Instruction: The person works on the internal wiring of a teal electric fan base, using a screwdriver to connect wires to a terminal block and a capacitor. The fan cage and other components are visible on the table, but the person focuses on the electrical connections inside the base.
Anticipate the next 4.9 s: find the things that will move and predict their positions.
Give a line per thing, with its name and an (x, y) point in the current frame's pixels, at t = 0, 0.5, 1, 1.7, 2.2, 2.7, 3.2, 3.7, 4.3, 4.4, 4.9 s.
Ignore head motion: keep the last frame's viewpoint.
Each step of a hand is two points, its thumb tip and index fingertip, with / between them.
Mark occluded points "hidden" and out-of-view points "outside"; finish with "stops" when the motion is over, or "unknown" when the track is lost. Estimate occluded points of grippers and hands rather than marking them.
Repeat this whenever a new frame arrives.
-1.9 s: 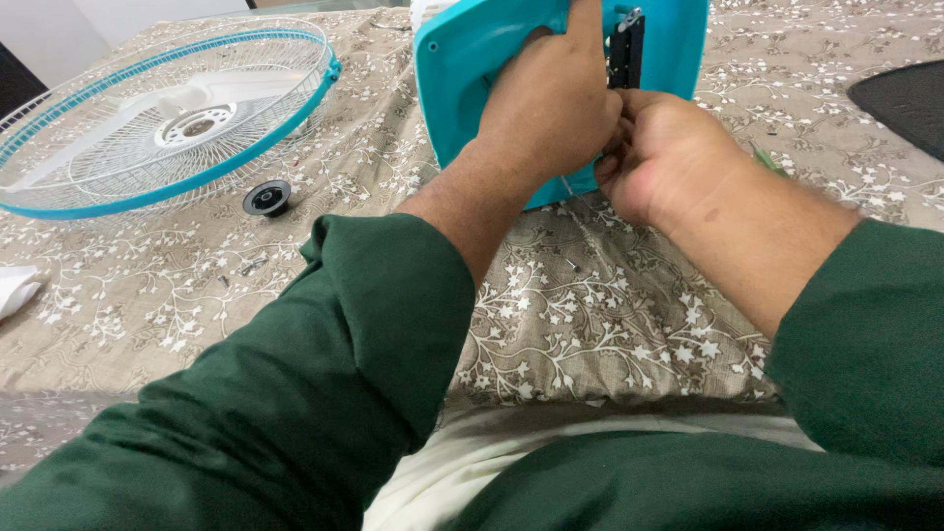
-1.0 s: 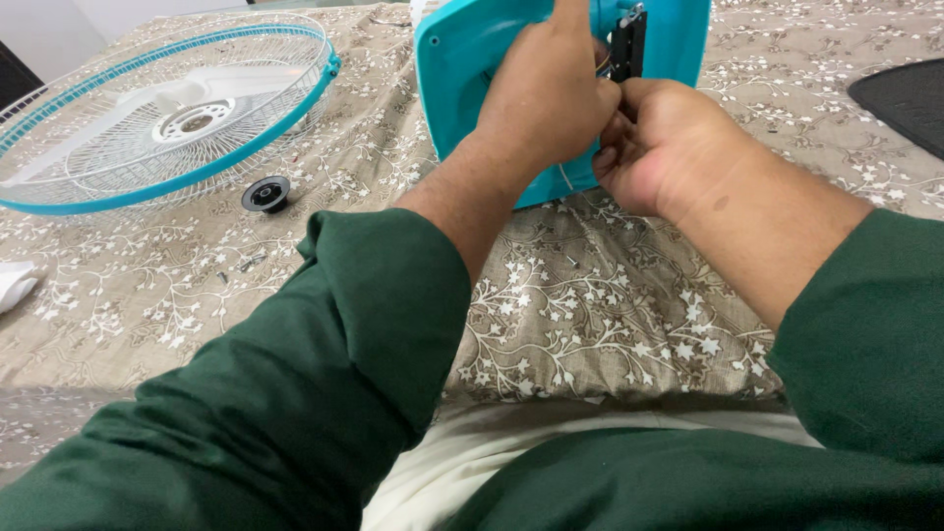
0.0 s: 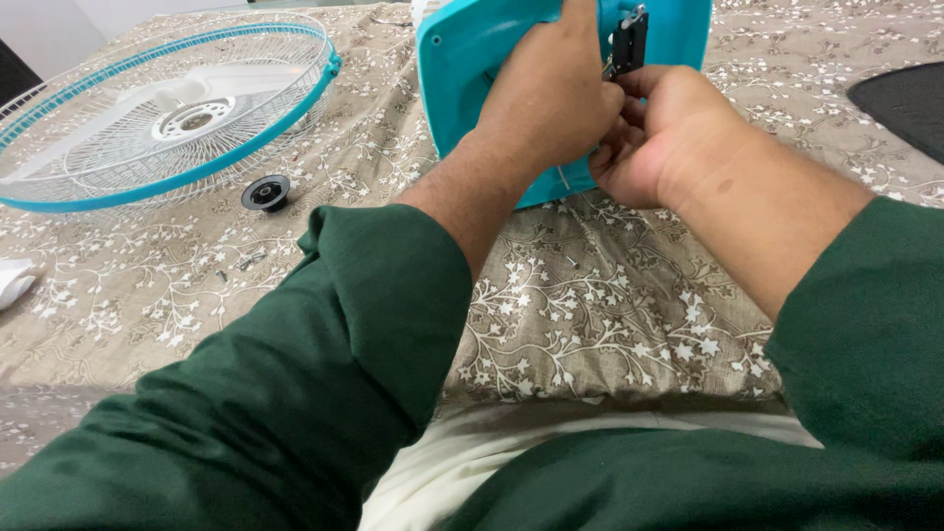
white wire: (563, 177) (563, 177) (563, 177) (563, 177) (563, 177) (563, 177) (563, 177) (563, 177) (563, 177) (563, 177) (567, 132)
left hand: (601, 86)/outside (603, 88)/(591, 10) (602, 89)/(591, 7) (597, 90)/(588, 7) (601, 86)/outside (601, 83)/outside (589, 82)/outside (582, 83)/outside (551, 62)/outside (533, 69)/outside (566, 166)/(558, 183)
right hand: (626, 78)/(613, 87) (623, 88)/(614, 93) (616, 89)/(620, 98) (617, 79)/(614, 85) (612, 83)/(607, 87) (614, 90)/(620, 100) (616, 82)/(620, 96) (620, 87)/(596, 90) (631, 106)/(611, 117) (638, 112)/(619, 123) (638, 144)/(639, 159)

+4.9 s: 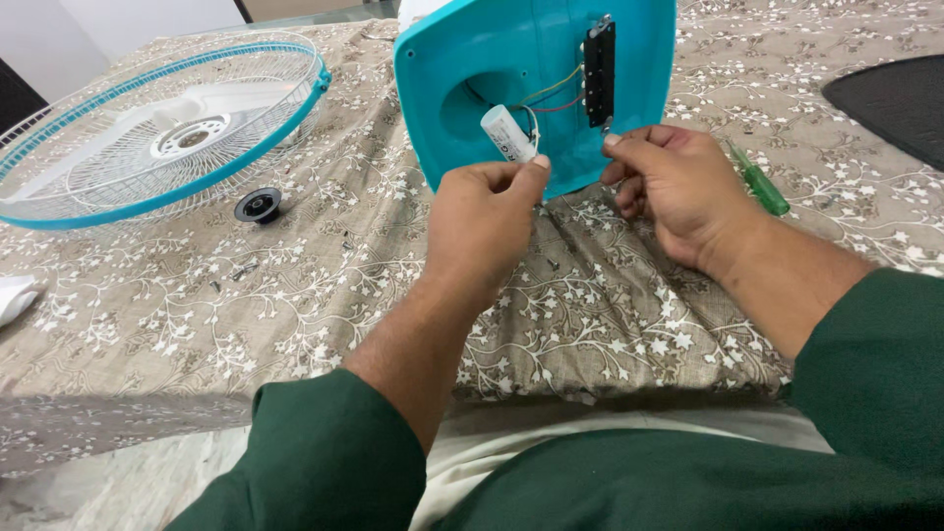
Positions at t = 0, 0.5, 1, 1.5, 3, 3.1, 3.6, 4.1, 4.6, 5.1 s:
white wire: (535, 133) (546, 129) (548, 130) (553, 133) (548, 131) (545, 128) (548, 118) (550, 93) stops
left hand: (539, 166)/(534, 183) (585, 145)/(589, 148) (586, 153)/(593, 159) (597, 164)/(599, 174) (594, 152)/(594, 173) (589, 147)/(591, 167) (587, 135)/(593, 159) (575, 152)/(582, 162) stops
right hand: (611, 142)/(614, 156) (632, 155)/(617, 141) (606, 154)/(601, 152) (609, 149)/(601, 173) (657, 106)/(620, 152) (637, 117)/(607, 145) (600, 142)/(592, 141) (605, 95)/(600, 99) (600, 111)/(599, 121) (599, 110)/(602, 117)

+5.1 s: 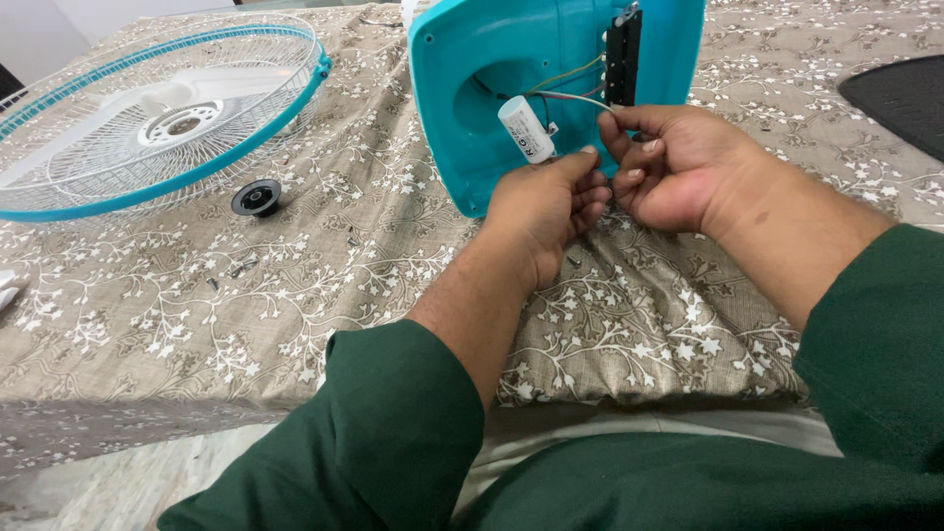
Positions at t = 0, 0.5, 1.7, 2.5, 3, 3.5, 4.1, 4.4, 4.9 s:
left hand: (590, 151)/(596, 166) (594, 150)/(605, 172) (639, 106)/(648, 108) (651, 106)/(652, 106) (655, 125)/(623, 99) (667, 133)/(602, 89) (662, 135)/(600, 100) (655, 120)/(605, 89) (642, 114)/(622, 85)
right hand: (620, 113)/(622, 120) (619, 106)/(618, 114) (618, 115)/(622, 113) (607, 115)/(599, 113) (607, 115)/(589, 111) (608, 111)/(599, 112) (610, 109)/(596, 117) (603, 110)/(587, 112) (620, 93)/(625, 103)

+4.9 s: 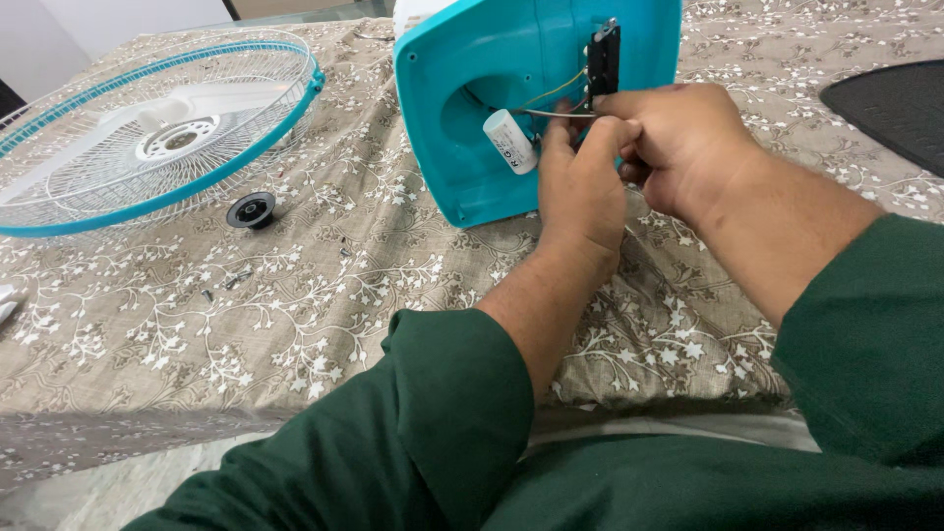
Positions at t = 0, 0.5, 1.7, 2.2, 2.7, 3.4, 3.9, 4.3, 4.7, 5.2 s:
white wire: (559, 115) (555, 120) (555, 126) (541, 118) (533, 107) (535, 106) (552, 103) stops
black round fan knob: (251, 209) (251, 209) (251, 209) (251, 209) (251, 209) (251, 209) (251, 209) (251, 209) (275, 201) (278, 193)
left hand: (624, 122)/(605, 93) (608, 106)/(609, 103) (611, 114)/(605, 108) (586, 107)/(606, 121) (574, 102)/(595, 129) (578, 112)/(587, 140) (428, 195)/(446, 185) (248, 259)/(253, 247) (210, 256)/(194, 247) (196, 264)/(175, 251)
right hand: (605, 101)/(609, 110) (609, 111)/(612, 110) (593, 123)/(595, 125) (586, 120)/(600, 133) (579, 111)/(587, 107) (634, 108)/(601, 128) (516, 155)/(521, 178) (328, 250)/(352, 252) (299, 237)/(288, 182) (289, 212)/(280, 188)

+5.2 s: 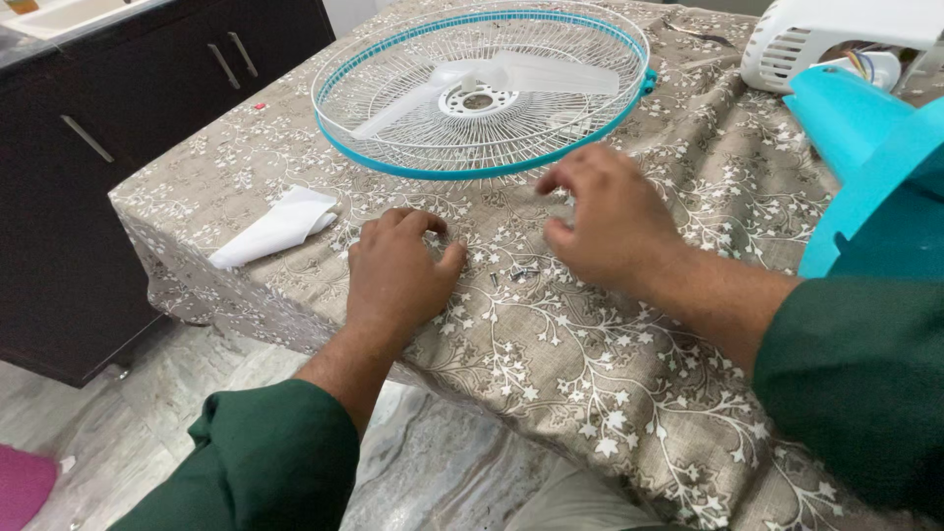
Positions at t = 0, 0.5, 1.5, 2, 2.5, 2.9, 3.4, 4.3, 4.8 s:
bunch of small screws: (522, 273) (502, 299) (761, 329) (872, 365) (921, 406) outside outside outside hidden
left hand: (459, 249)/(439, 230) (426, 266)/(407, 247) (475, 251)/(455, 225) (613, 276)/(613, 270) (622, 278)/(618, 253) (876, 363)/(892, 350) (924, 447)/(900, 387) outside (782, 268)/(753, 203)
right hand: (560, 226)/(553, 199) (517, 300)/(501, 300) (753, 248)/(701, 275) outside/(762, 293) outside/(807, 316) outside/(878, 367) outside outside outside

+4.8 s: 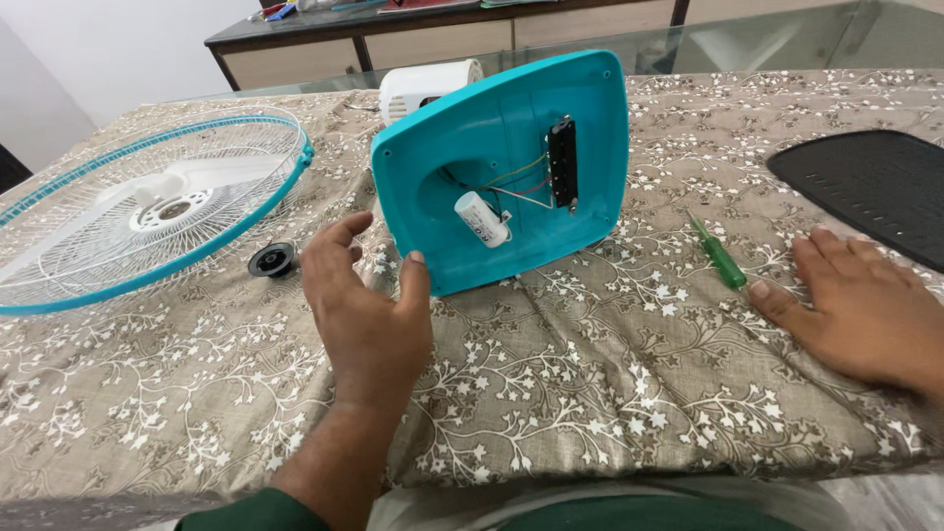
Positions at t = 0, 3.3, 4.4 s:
teal fan base: (501, 173) (478, 179) (457, 135)
black base cover plate: (873, 192) (790, 135) (482, 221)
left hand: (413, 259)/(364, 217) (356, 235)/(314, 172) (376, 254)/(331, 218)
right hand: (752, 290)/(803, 239) (850, 179)/(821, 169) (582, 255)/(629, 215)

